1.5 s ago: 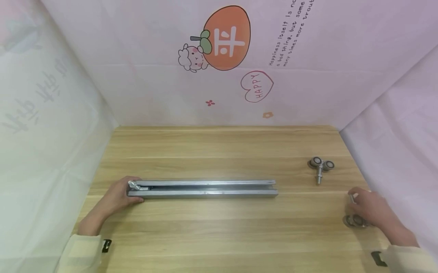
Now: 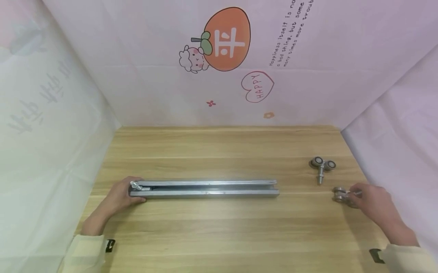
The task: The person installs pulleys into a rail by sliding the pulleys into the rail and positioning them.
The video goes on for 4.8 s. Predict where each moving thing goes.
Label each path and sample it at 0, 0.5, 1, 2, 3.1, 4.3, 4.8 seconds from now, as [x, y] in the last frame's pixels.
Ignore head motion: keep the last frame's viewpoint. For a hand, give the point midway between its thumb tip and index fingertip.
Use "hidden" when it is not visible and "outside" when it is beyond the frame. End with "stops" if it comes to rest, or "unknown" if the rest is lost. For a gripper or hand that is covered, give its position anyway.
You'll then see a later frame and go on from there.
metal four-wheel pulley with bolt: [345, 196] [344, 196] [333, 193] [296, 189] [284, 188] [278, 186] [273, 186]
right hand: [355, 194] [354, 194] [342, 191] [305, 186] [290, 186] [283, 187] [278, 187]

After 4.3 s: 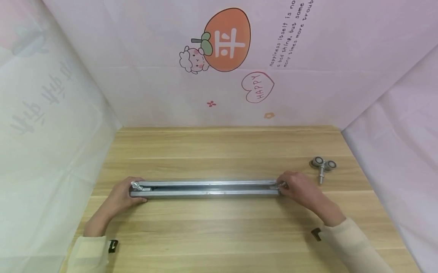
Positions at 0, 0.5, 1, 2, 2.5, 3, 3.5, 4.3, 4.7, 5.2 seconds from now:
metal four-wheel pulley with bolt: [279, 187] [273, 186] [267, 186] [254, 187] [247, 186] [241, 186] [231, 187] [219, 187] [213, 187] [206, 187]
right hand: [283, 187] [279, 187] [272, 187] [259, 188] [251, 188] [244, 188] [235, 189] [224, 189] [218, 189] [211, 189]

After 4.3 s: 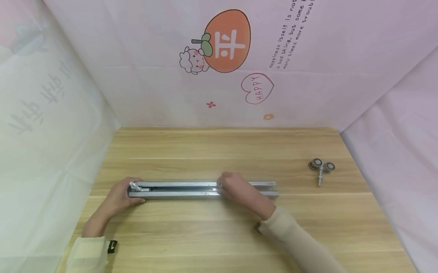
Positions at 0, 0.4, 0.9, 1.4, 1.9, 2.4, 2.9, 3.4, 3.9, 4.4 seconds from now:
metal four-wheel pulley with bolt: [218, 187] [212, 188] [204, 188] [199, 187] [198, 188] [201, 188] stops
right hand: [222, 189] [217, 189] [210, 190] [204, 190] [202, 190] [210, 179] [259, 171] [299, 176] [319, 178] [323, 182]

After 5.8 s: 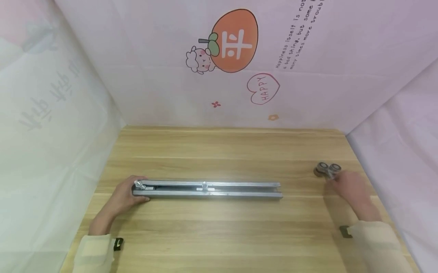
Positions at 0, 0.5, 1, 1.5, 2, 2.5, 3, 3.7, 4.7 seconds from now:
metal four-wheel pulley with bolt: [328, 171] [325, 175] [326, 178] [325, 178] [325, 178] [324, 179] [316, 183] [300, 189] [287, 190]
right hand: [337, 185] [343, 178] [339, 174] [332, 174] [333, 175] [333, 177] [324, 181] [309, 188] [294, 189]

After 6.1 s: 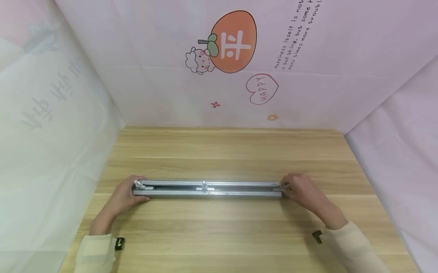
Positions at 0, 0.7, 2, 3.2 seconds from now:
metal four-wheel pulley with bolt: [282, 187] [277, 187] [266, 187] [263, 187]
right hand: [287, 188] [283, 189] [270, 190] [267, 190]

